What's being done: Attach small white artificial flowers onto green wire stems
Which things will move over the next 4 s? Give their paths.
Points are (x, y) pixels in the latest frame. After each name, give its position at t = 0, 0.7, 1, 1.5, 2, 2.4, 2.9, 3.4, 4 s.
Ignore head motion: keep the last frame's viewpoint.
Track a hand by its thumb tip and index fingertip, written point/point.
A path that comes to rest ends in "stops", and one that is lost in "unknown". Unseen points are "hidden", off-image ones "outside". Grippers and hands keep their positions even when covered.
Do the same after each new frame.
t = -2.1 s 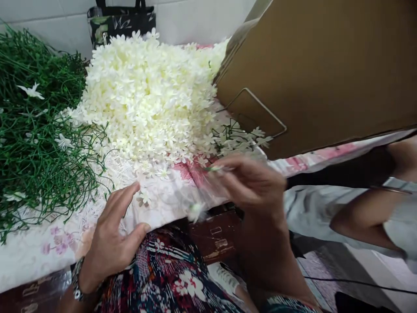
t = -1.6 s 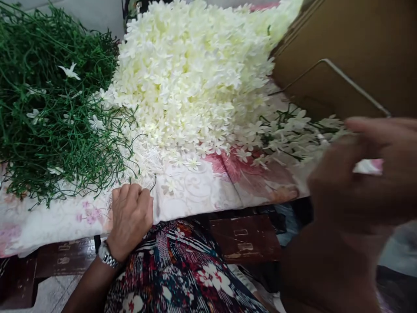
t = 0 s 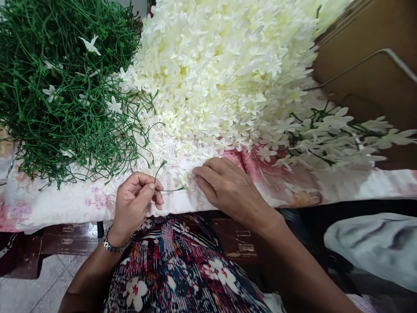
forked green wire stem: (158, 184) (163, 203) (159, 190) (181, 182) (169, 186) (170, 188) (166, 190) (162, 185) (160, 181)
small white artificial flower: (186, 178) (186, 178) (186, 178) (192, 183) (188, 182) (186, 183) (186, 188) (187, 186) (190, 181)
left hand: (153, 184)/(154, 188) (169, 205)/(184, 193) (171, 189)/(176, 191) (184, 178)/(183, 185) (181, 181)/(186, 180) (181, 184)/(189, 182) (180, 188)/(185, 186) (182, 184)/(185, 185) (175, 182)/(183, 179)
right hand: (202, 178)/(196, 173) (178, 208)/(169, 205) (205, 182)/(201, 176) (206, 183)/(202, 183) (200, 182)/(199, 188) (197, 182)/(195, 187) (193, 189)/(191, 193) (184, 200)/(182, 175) (195, 185)/(193, 187)

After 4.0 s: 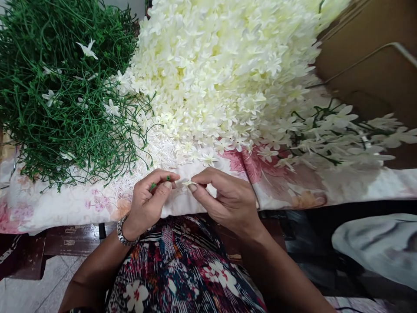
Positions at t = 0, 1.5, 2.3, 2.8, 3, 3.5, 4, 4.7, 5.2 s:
forked green wire stem: (158, 183) (173, 198) (168, 191) (179, 196) (180, 195) (175, 188) (174, 189) (186, 185) (182, 187)
small white artificial flower: (188, 183) (181, 190) (182, 188) (186, 201) (191, 200) (203, 196) (205, 202) (211, 211) (210, 226)
small white artificial flower: (208, 160) (208, 160) (208, 160) (208, 160) (208, 160) (208, 160) (208, 160) (205, 164) (197, 178)
left hand: (173, 184)/(181, 181) (170, 196)/(176, 204) (172, 192)/(183, 179) (181, 200)/(189, 194) (185, 198)/(193, 201) (170, 182)/(178, 183) (170, 183)/(178, 185) (192, 174)/(200, 173) (190, 180)/(191, 181)
right hand: (193, 188)/(191, 189) (190, 191)/(186, 196) (199, 194)/(189, 179) (191, 199)/(184, 200) (193, 195)/(186, 195) (203, 163)/(199, 165) (219, 164)/(218, 166) (214, 168)/(212, 172) (216, 184)/(214, 184)

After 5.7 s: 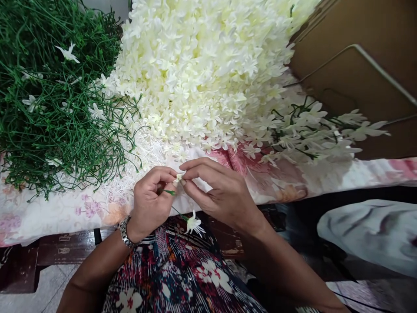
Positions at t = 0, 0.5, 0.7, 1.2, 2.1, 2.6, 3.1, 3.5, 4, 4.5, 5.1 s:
forked green wire stem: (171, 194) (171, 200) (169, 201) (161, 193) (159, 195) (161, 196) (166, 194) (163, 199) (169, 193) (171, 198) (169, 198)
small white artificial flower: (194, 224) (191, 227) (190, 230) (188, 219) (187, 230) (186, 227) (193, 222) (176, 237) (184, 222) (191, 208) (190, 207)
small white artificial flower: (179, 179) (181, 182) (180, 184) (176, 185) (174, 188) (176, 186) (178, 185) (182, 189) (178, 189) (177, 188) (175, 185)
left hand: (175, 183)/(178, 185) (176, 190)/(182, 192) (175, 191)/(181, 192) (173, 185)/(175, 182) (173, 185)/(172, 185) (172, 186)/(172, 187) (176, 189)/(174, 184) (168, 188)/(171, 189) (170, 190)/(173, 189) (171, 187)/(175, 191) (172, 185)/(174, 191)
right hand: (189, 181)/(186, 183) (189, 185)/(185, 186) (189, 187)/(184, 189) (185, 188)/(181, 192) (182, 193)/(179, 187) (179, 191)/(172, 187) (187, 187)/(184, 190) (192, 191)/(189, 195) (187, 192)/(186, 197) (186, 189)/(186, 195) (184, 188)/(184, 195)

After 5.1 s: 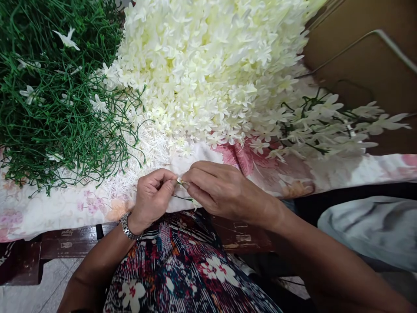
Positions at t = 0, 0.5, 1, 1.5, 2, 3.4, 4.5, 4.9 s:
forked green wire stem: (175, 194) (176, 194) (176, 194) (176, 195) (177, 194) (171, 189) (161, 194) (170, 187)
small white artificial flower: (196, 203) (195, 201) (196, 201) (197, 201) hidden (198, 186) (190, 188) (191, 195)
small white artificial flower: (180, 181) (180, 181) (180, 178) (184, 186) (183, 185) (160, 172) (149, 177) (158, 184)
left hand: (177, 181)/(179, 187) (176, 181)/(180, 187) (177, 179)/(179, 184) (176, 184)/(178, 186) (176, 186)/(181, 188) (161, 176)/(156, 175) (159, 178)/(162, 175) (178, 188)/(177, 185)
right hand: (190, 184)/(190, 191) (190, 182)/(191, 190) (188, 183)/(187, 185) (198, 190)/(193, 188) (189, 188)/(185, 190) (209, 189)/(201, 180) (194, 196)/(185, 178) (186, 196)/(174, 184)

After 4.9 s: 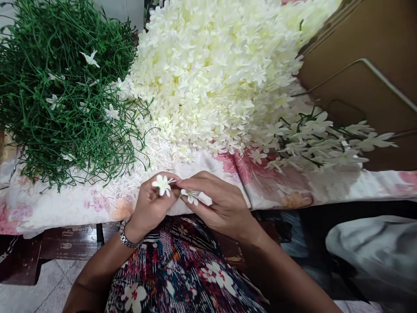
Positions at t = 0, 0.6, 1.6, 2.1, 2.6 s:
forked green wire stem: (173, 188) (169, 190) (173, 190) (353, 117) hidden
small white artificial flower: (192, 197) (183, 191) (181, 189) hidden hidden
small white artificial flower: (162, 184) (157, 190) (166, 188) (387, 120) hidden
left hand: (181, 189)/(180, 186) (175, 192)/(179, 193) (175, 193)/(178, 196) (166, 191)/(169, 170) (143, 184)/(151, 175)
right hand: (188, 198)/(177, 185) (198, 197)/(187, 189) (187, 192)/(182, 193) (371, 132)/(367, 125) (375, 136)/(387, 106)

